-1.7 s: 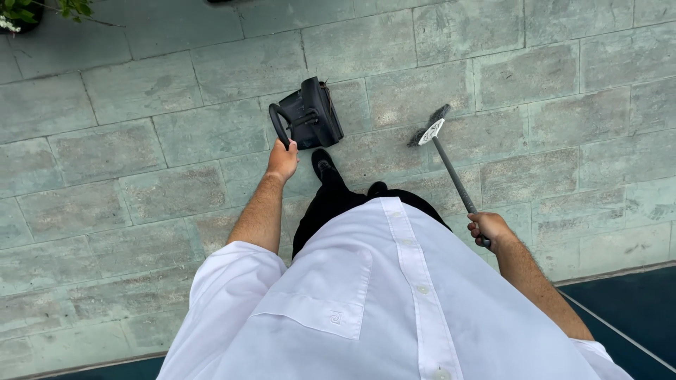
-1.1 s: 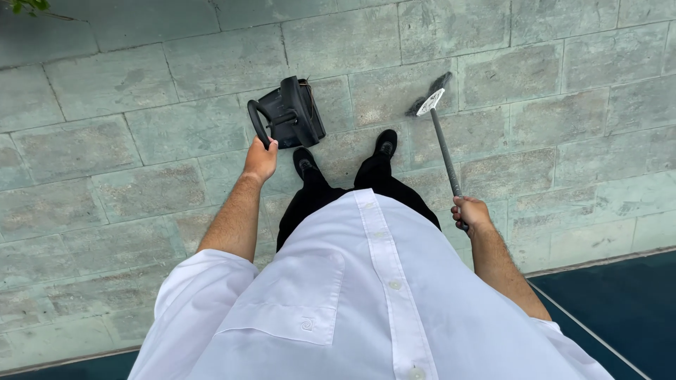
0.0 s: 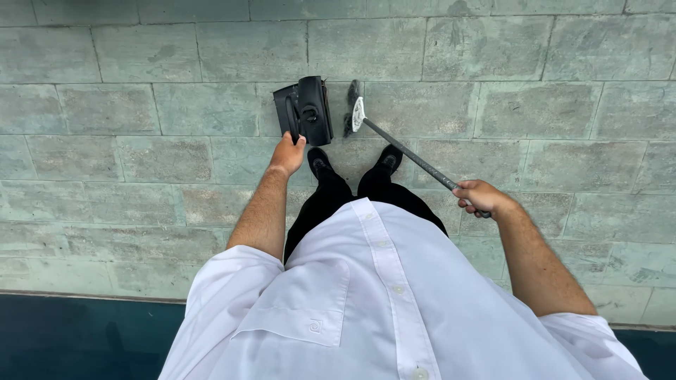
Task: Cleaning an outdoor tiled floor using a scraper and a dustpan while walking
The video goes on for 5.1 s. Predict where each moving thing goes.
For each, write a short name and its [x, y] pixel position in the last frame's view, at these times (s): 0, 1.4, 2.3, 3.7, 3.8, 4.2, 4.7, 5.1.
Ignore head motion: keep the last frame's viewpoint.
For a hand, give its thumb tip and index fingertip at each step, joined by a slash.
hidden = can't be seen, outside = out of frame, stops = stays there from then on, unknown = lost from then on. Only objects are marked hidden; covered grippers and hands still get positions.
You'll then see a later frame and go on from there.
black long-handled dustpan: [303, 113] [286, 120] [311, 111] [428, 36] [429, 30] outside outside outside
grey broom with white head: [407, 153] [404, 147] [561, 153] [631, 82] [587, 69] [498, 35] [609, 31] [673, 36]
left hand: [304, 136]/[299, 138] [257, 149]/[257, 148] [281, 140]/[283, 149] [413, 27]/[408, 42] [414, 18]/[410, 32] outside outside outside
right hand: [457, 191]/[458, 185] [392, 192]/[398, 190] [583, 208]/[570, 216] [605, 129]/[605, 136] [583, 118]/[581, 123] [539, 89]/[538, 92] [617, 85]/[611, 93] [672, 84]/[667, 94]

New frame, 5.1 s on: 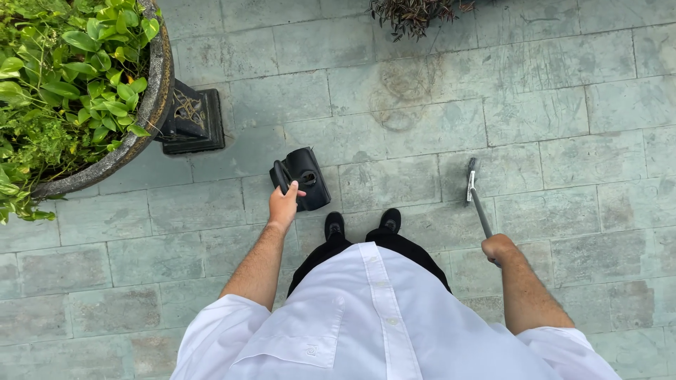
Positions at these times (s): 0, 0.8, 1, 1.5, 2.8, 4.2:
black long-handled dustpan: [301, 180] [301, 180] [297, 182] [290, 183] [299, 182] [396, 160]
grey broom with white head: [480, 211] [448, 208] [451, 201] [369, 207] [426, 198] [515, 180]
left hand: [296, 182]/[302, 192] [288, 195]/[289, 198] [281, 204]/[279, 202] [267, 202]/[267, 201] [286, 199]/[285, 198] [387, 179]/[383, 183]
right hand: [488, 249]/[491, 253] [483, 242]/[484, 246] [471, 237]/[476, 242] [411, 242]/[413, 239] [443, 241]/[443, 245] [531, 213]/[529, 213]

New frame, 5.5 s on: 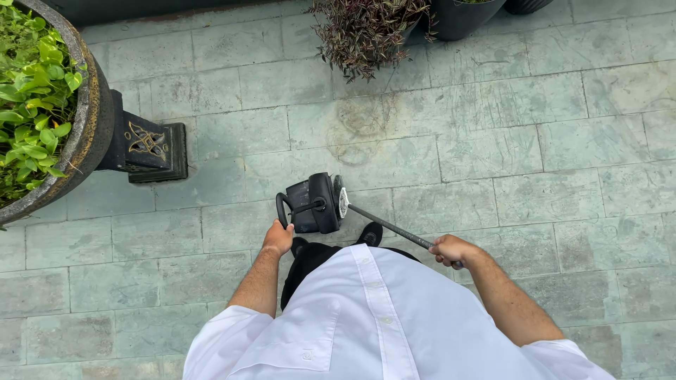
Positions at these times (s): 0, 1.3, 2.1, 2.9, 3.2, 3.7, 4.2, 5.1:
black long-handled dustpan: [313, 205] [299, 212] [356, 201] [384, 196] [380, 192] [378, 189] [377, 192] [372, 198]
grey broom with white head: [389, 226] [384, 224] [530, 214] [463, 215] [529, 213] [463, 216] [431, 204] [429, 233]
left hand: [291, 224]/[282, 225] [269, 232]/[265, 233] [364, 212]/[360, 215] [369, 208]/[360, 212] [359, 214]/[351, 217] [359, 208]/[354, 212] [358, 215]/[351, 218] [352, 214]/[345, 213]
right hand: [432, 249]/[431, 253] [409, 263]/[410, 265] [569, 247]/[566, 246] [516, 245]/[514, 242] [563, 248]/[566, 247] [519, 248]/[518, 246] [459, 247]/[461, 240] [470, 276]/[473, 271]

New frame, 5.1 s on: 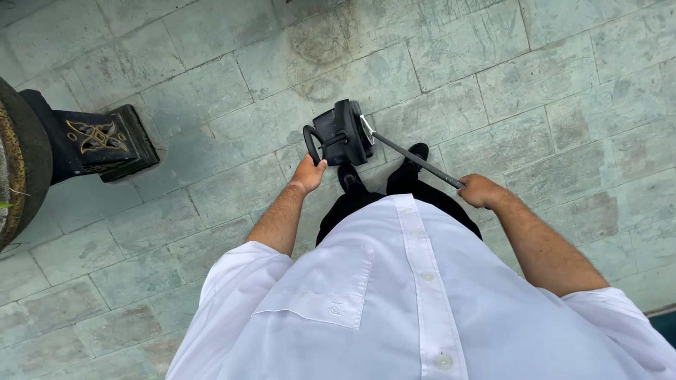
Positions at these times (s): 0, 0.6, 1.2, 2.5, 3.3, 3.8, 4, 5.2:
black long-handled dustpan: [341, 135] [367, 136] [411, 137] [401, 143] [444, 136] [440, 144] [435, 150] [414, 145]
grey broom with white head: [410, 156] [522, 131] [569, 109] [518, 137] [662, 56] [624, 98] [626, 109] [528, 128]
left hand: [324, 159]/[318, 158] [337, 160]/[340, 169] [422, 154]/[414, 169] [403, 144]/[389, 154] [471, 154]/[452, 165] [457, 162]/[439, 170] [441, 168]/[424, 175] [416, 161]/[406, 168]
right hand: [458, 190]/[461, 183] [563, 168]/[564, 165] [595, 149]/[590, 149] [583, 164]/[573, 166] outside [669, 137]/[663, 137] [670, 137]/[670, 136] [564, 167]/[565, 167]

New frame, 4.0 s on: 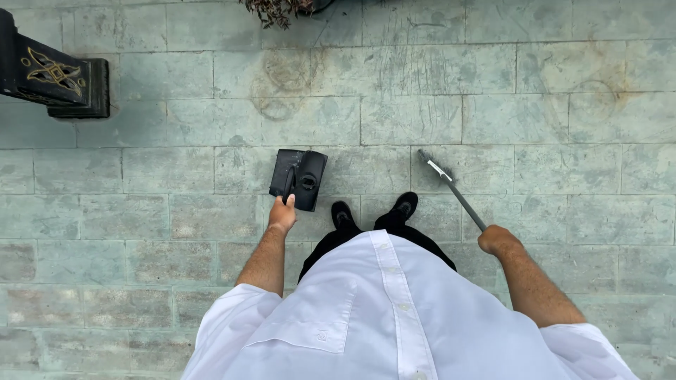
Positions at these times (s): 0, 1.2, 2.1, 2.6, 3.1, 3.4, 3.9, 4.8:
black long-handled dustpan: [298, 178] [285, 168] [285, 171] [283, 173] [283, 172] [282, 169] [287, 172] [327, 185]
grey broom with white head: [464, 203] [380, 188] [374, 203] [448, 185] [360, 205] [424, 193] [385, 197] [514, 176]
left hand: [293, 194]/[285, 198] [278, 181]/[276, 187] [279, 194]/[280, 195] [280, 199]/[280, 199] [288, 191]/[287, 191] [287, 190]/[286, 189] [275, 193]/[274, 194] [345, 193]/[332, 200]
right hand: [484, 237]/[492, 238] [396, 232]/[402, 234] [403, 236]/[406, 232] [474, 226]/[477, 226] [402, 244]/[406, 241] [466, 236]/[468, 237] [401, 228]/[405, 228] [552, 221]/[547, 221]

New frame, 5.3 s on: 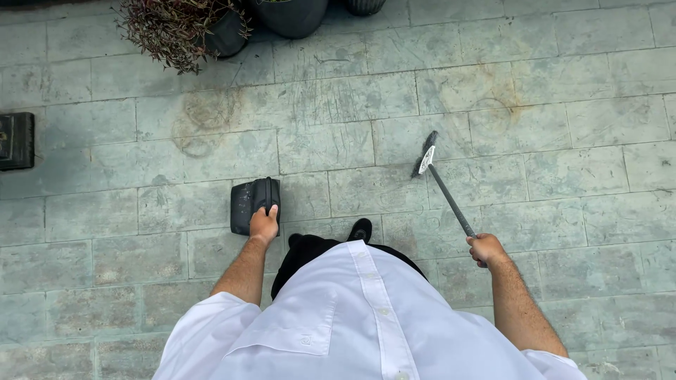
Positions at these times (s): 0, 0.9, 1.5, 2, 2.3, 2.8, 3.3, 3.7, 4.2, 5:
black long-handled dustpan: [256, 205] [308, 202] [306, 205] [307, 203] [306, 204] [301, 204] [292, 208] [294, 213] [320, 207] [361, 193]
grey broom with white head: [449, 196] [391, 210] [461, 205] [376, 223] [447, 205] [363, 225] [363, 234] [367, 234] [429, 203] [473, 205]
left hand: [275, 205]/[266, 210] [302, 206]/[294, 211] [287, 219]/[278, 222] [297, 219]/[295, 222] [286, 222]/[285, 225] [287, 222]/[286, 225] [260, 232]/[263, 234] [263, 235]/[265, 237] [313, 222]/[307, 225] [371, 205]/[363, 206]
right hand: [468, 238]/[470, 240] [409, 241]/[413, 240] [498, 235]/[502, 242] [413, 247]/[414, 247] [490, 241]/[493, 240] [399, 253]/[403, 253] [396, 263]/[399, 269] [404, 268]/[406, 270] [490, 242]/[487, 241] [496, 240]/[495, 240]

